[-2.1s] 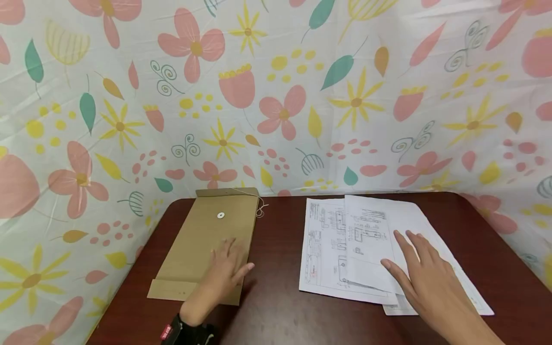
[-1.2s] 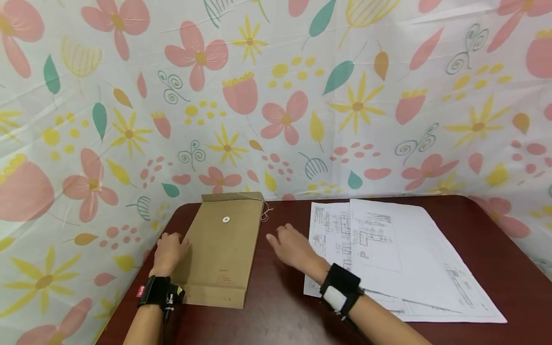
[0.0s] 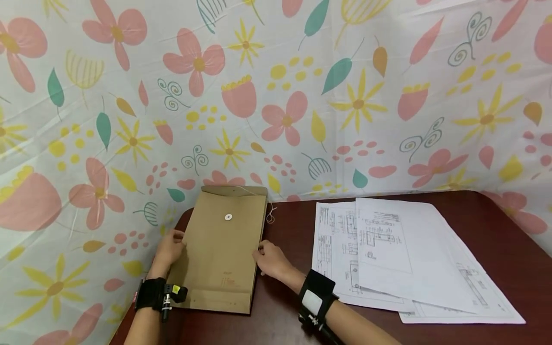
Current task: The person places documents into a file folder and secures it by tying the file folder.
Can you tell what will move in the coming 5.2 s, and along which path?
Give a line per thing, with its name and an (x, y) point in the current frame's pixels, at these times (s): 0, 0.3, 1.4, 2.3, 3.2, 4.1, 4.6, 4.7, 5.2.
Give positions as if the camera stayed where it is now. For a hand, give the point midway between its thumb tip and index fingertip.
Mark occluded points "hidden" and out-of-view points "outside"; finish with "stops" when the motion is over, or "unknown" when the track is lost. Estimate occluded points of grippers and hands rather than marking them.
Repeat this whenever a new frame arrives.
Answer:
brown string-tie file folder: (220, 248) (224, 242) (264, 206) (286, 167) (256, 182) (256, 200) (248, 180) (244, 181) (244, 197)
left hand: (191, 239) (192, 228) (177, 214) (238, 249) (220, 225) (211, 242) (246, 227) (265, 218) (270, 213)
right hand: (264, 247) (271, 243) (308, 238) (292, 218) unknown

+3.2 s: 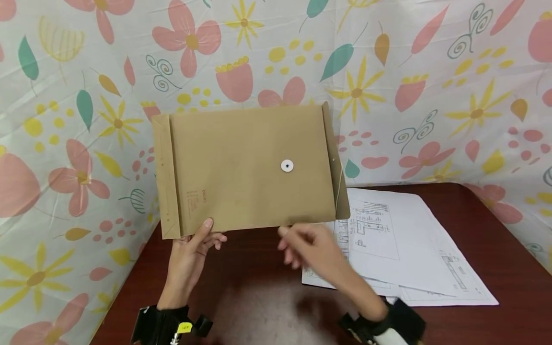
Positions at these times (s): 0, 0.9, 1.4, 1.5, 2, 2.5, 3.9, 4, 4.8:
brown string-tie file folder: (252, 171) (250, 188) (241, 168) (237, 169) (238, 186) (234, 186) (226, 230) (224, 231) (217, 233)
left hand: (215, 214) (204, 231) (244, 216) (264, 207) (269, 202) (249, 199) (274, 230) (276, 233) (342, 232)

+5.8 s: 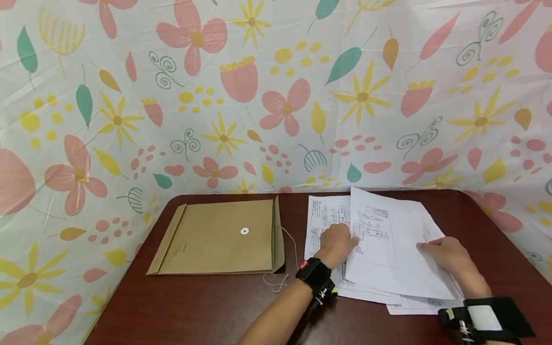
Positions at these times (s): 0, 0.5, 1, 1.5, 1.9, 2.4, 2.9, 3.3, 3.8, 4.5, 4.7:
white sheet with small technical drawing: (393, 241) (387, 235) (371, 226) (330, 227) (326, 236) (337, 266) (335, 272) (322, 251) (307, 204) (314, 212) (325, 211)
left hand: (361, 243) (354, 228) (332, 219) (294, 231) (255, 223) (233, 218) (254, 240) (253, 236) (243, 224) (249, 228) (244, 226)
right hand: (435, 248) (432, 236) (416, 224) (379, 225) (364, 221) (366, 232) (361, 236) (384, 200) (408, 184) (384, 201) (395, 199)

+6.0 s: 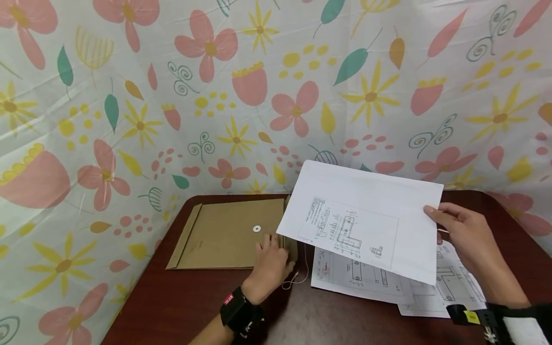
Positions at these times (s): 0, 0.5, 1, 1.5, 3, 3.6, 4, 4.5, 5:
white sheet with small technical drawing: (362, 218) (362, 221) (364, 220) (359, 226) (325, 227) (302, 225) (293, 226) stops
left hand: (297, 265) (294, 263) (297, 256) (294, 252) (290, 244) (294, 246) stops
right hand: (433, 210) (434, 213) (436, 215) (431, 216) (380, 211) (356, 208) (345, 208) (334, 209) (325, 208)

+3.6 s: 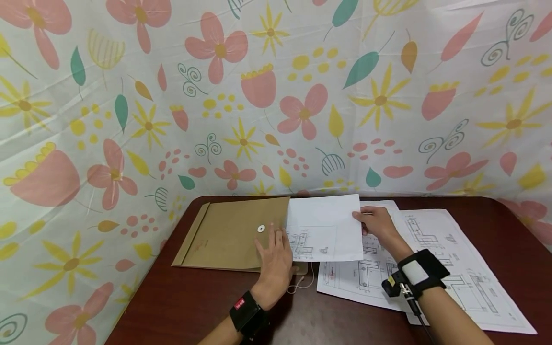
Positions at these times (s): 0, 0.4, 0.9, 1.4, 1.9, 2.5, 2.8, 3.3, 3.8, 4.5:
white sheet with small technical drawing: (308, 228) (299, 229) (299, 229) (301, 228) (300, 229) (299, 229) (297, 229) (293, 223) hidden hidden
right hand: (364, 212) (352, 212) (341, 213) (332, 212) (321, 213) (313, 212) (308, 216) (301, 220) (298, 224) (298, 227)

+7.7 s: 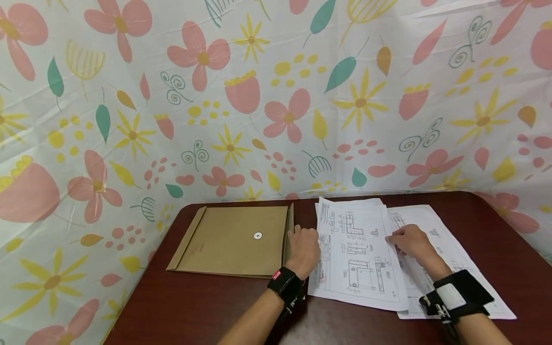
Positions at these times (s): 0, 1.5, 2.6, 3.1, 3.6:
white sheet with large framed technical drawings: (356, 249) (346, 229) (334, 230) (347, 205) (357, 188)
left hand: (323, 243) (305, 226) (286, 231) (275, 224) (281, 226)
right hand: (401, 239) (393, 217) (384, 229) (383, 228) (371, 223)

